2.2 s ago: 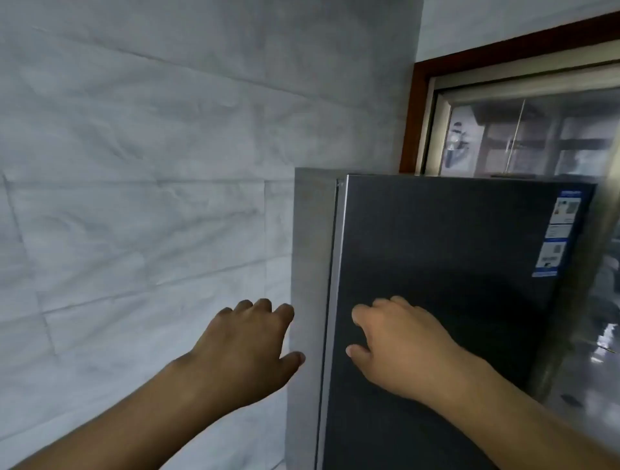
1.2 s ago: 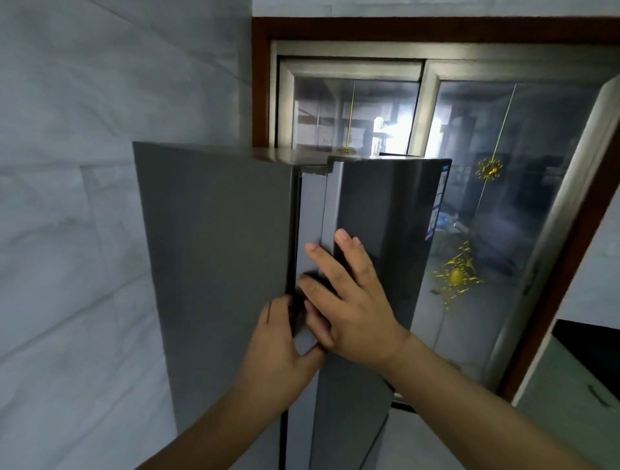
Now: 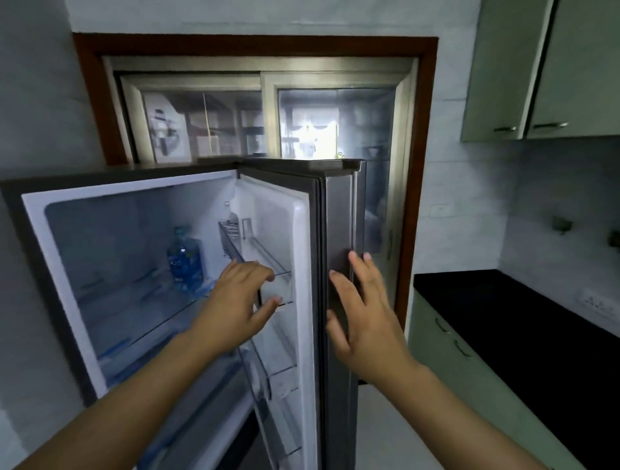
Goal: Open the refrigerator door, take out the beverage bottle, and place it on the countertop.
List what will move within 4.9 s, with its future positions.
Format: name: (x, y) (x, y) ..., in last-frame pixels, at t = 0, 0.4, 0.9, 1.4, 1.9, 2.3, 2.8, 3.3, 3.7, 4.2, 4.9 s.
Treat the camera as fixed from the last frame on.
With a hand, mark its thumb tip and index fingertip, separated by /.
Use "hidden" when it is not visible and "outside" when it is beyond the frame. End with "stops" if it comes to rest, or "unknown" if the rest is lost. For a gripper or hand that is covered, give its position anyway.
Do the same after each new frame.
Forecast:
dark grey refrigerator door: (300, 325) (322, 298) (332, 260) (311, 245) (317, 241) (318, 245) (330, 260) (342, 268) (341, 289) stops
blue plastic beverage bottle: (185, 262) (185, 262) (185, 262) (185, 262) (184, 259) (196, 258) (218, 262) (232, 262) (253, 266) (276, 356) outside
light blue bottle cap: (180, 231) (180, 231) (180, 231) (180, 231) (179, 231) (187, 227) (211, 218) (223, 206) (239, 201) (277, 282) outside
left hand: (279, 298)/(271, 283) (316, 269)/(305, 259) (268, 240)/(263, 235) (196, 262)/(171, 264) (200, 268)/(180, 267) (213, 271)/(191, 262) (228, 281)/(215, 265) (244, 284)/(229, 265) (268, 293)/(250, 272) (282, 406)/(271, 356) outside
right hand: (330, 310)/(332, 272) (346, 335)/(346, 326) (270, 234)/(274, 227) (270, 251)/(263, 241) (273, 241)/(268, 240) (273, 249)/(269, 241) (288, 248)/(284, 243) (314, 259)/(302, 254) (287, 277)/(275, 278) (301, 388)/(281, 385) outside

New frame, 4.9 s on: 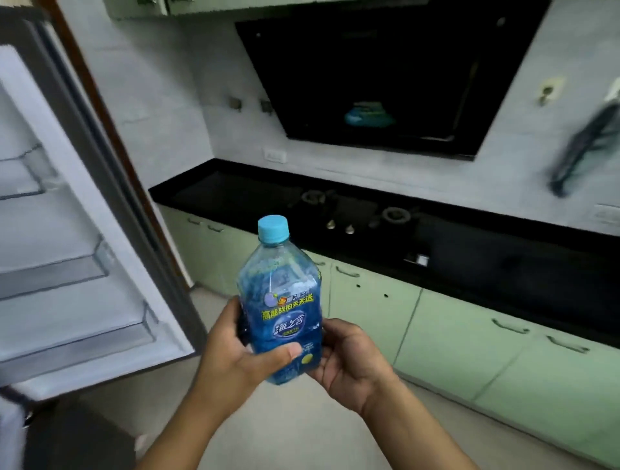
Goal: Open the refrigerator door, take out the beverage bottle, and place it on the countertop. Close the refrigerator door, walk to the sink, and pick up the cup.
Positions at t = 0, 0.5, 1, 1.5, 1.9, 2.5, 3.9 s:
blue plastic beverage bottle: (282, 305) (595, 325) outside (584, 251) (574, 252) (564, 256) hidden
light blue bottle cap: (273, 229) outside outside (615, 215) (596, 221) (583, 233) hidden
left hand: (298, 352)/(273, 299) outside/(589, 319) outside (587, 272)/(579, 249) (583, 271)/(564, 252) (569, 277)/(552, 256) (336, 267)/(317, 260)
right hand: (312, 327)/(292, 333) outside/(583, 360) outside/(613, 319) (600, 264)/(578, 265) (587, 261)/(577, 260) (577, 261)/(566, 264) (367, 244)/(358, 239)

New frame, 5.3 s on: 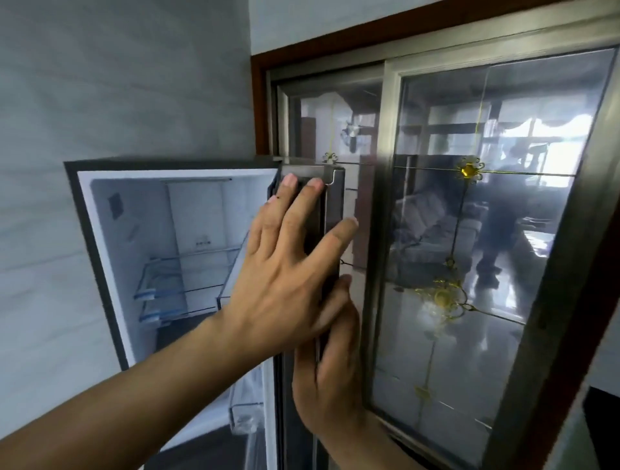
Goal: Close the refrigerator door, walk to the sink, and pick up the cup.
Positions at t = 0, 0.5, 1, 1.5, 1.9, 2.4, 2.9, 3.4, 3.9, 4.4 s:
dark grey refrigerator door: (300, 325) (234, 287) (194, 252) (186, 234) (188, 240) (157, 258) hidden hidden hidden hidden
left hand: (345, 274)/(344, 215) (133, 199)/(100, 163) (78, 183)/(52, 161) (92, 181)/(58, 156) (91, 184)/(60, 158) (176, 341)/(189, 332) outside unknown
right hand: (302, 320)/(334, 276) (142, 341)/(151, 345) (109, 285)/(105, 270) (122, 277)/(117, 264) (131, 283)/(126, 273) (200, 384)/(219, 371) unknown

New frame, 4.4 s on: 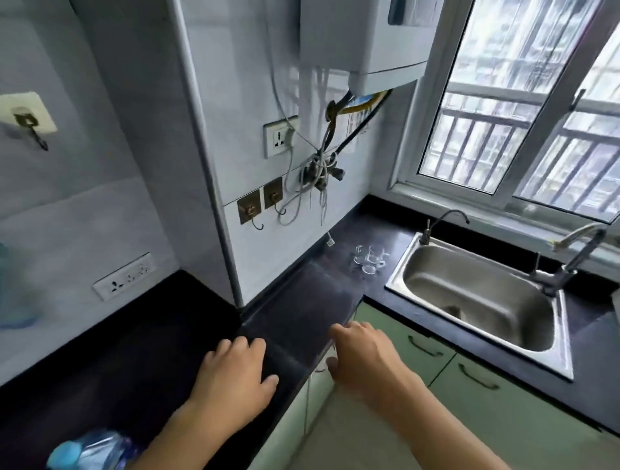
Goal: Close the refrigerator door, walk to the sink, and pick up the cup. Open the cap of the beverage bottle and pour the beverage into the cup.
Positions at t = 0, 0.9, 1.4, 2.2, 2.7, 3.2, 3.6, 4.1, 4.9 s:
small glass cup with handle: (369, 267) (369, 267) (369, 267) (364, 272) (333, 297) (223, 423) outside outside outside
left hand: (283, 368)/(267, 352) (354, 269)/(341, 263) (363, 273)/(351, 266) (358, 260)/(359, 277) (320, 290)/(334, 302) (192, 449)/(226, 434) outside outside outside
right hand: (328, 352)/(334, 340) (394, 260)/(393, 258) (394, 255)/(392, 256) (378, 268)/(388, 271) (349, 294)/(358, 297) (248, 416)/(260, 411) outside outside outside

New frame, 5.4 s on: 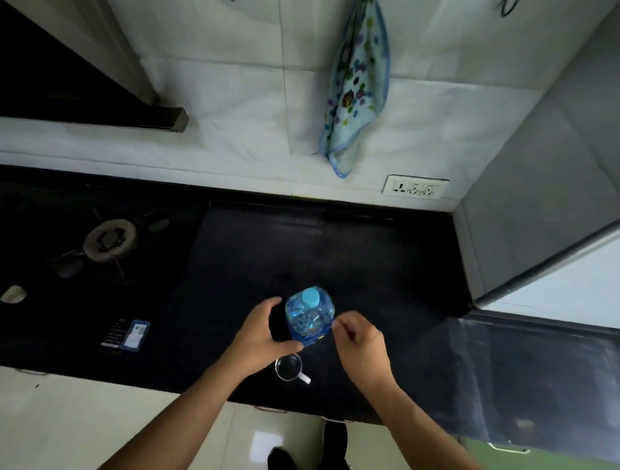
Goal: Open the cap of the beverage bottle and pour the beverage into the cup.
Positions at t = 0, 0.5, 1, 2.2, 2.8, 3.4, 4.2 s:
blue plastic beverage bottle: (310, 316) (306, 306) (281, 323) (197, 329) (234, 347) (239, 361) (238, 367)
light blue bottle cap: (310, 298) (321, 279) (306, 265) hidden (255, 335) (335, 353) (325, 361)
left hand: (301, 347)/(283, 302) (323, 327)/(307, 298) (288, 345)/(280, 294) (173, 362)/(179, 310) (213, 379)/(224, 334) (229, 388)/(237, 348) (233, 393)/(238, 349)
right hand: (337, 326)/(336, 335) (307, 275)/(328, 272) (283, 268)/(307, 261) (181, 277)/(215, 294) (258, 323)/(259, 327) (329, 353)/(334, 351) (318, 363)/(325, 357)

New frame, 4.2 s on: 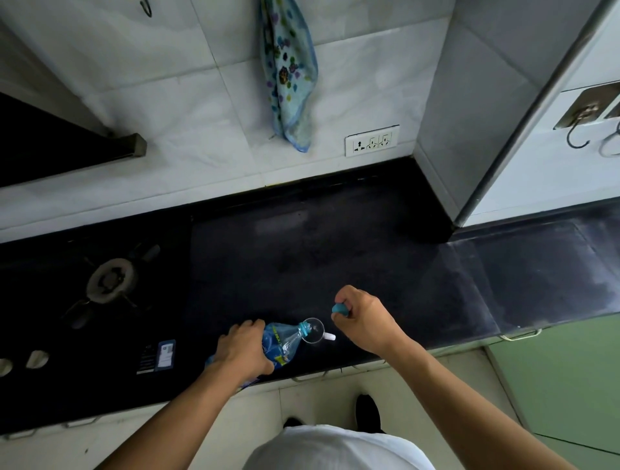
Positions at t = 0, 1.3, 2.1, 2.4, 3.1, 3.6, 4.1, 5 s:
blue plastic beverage bottle: (268, 349) (270, 357) (268, 361) (267, 360) (267, 361) (268, 352) (267, 336) (247, 308)
light blue bottle cap: (340, 310) (339, 319) (338, 322) (327, 319) (324, 322) (322, 314) (292, 297) (273, 269)
left hand: (270, 367)/(262, 331) (274, 377)/(261, 337) (280, 374)/(261, 346) (275, 374)/(258, 347) (273, 374)/(255, 336) (277, 366)/(259, 345) (275, 354)/(262, 322) (254, 331)/(242, 292)
right hand: (334, 312)/(338, 305) (335, 322)/(338, 314) (335, 325)/(338, 318) (323, 322)/(326, 316) (320, 324)/(323, 320) (318, 318)/(319, 309) (292, 302)/(290, 298) (256, 271)/(285, 278)

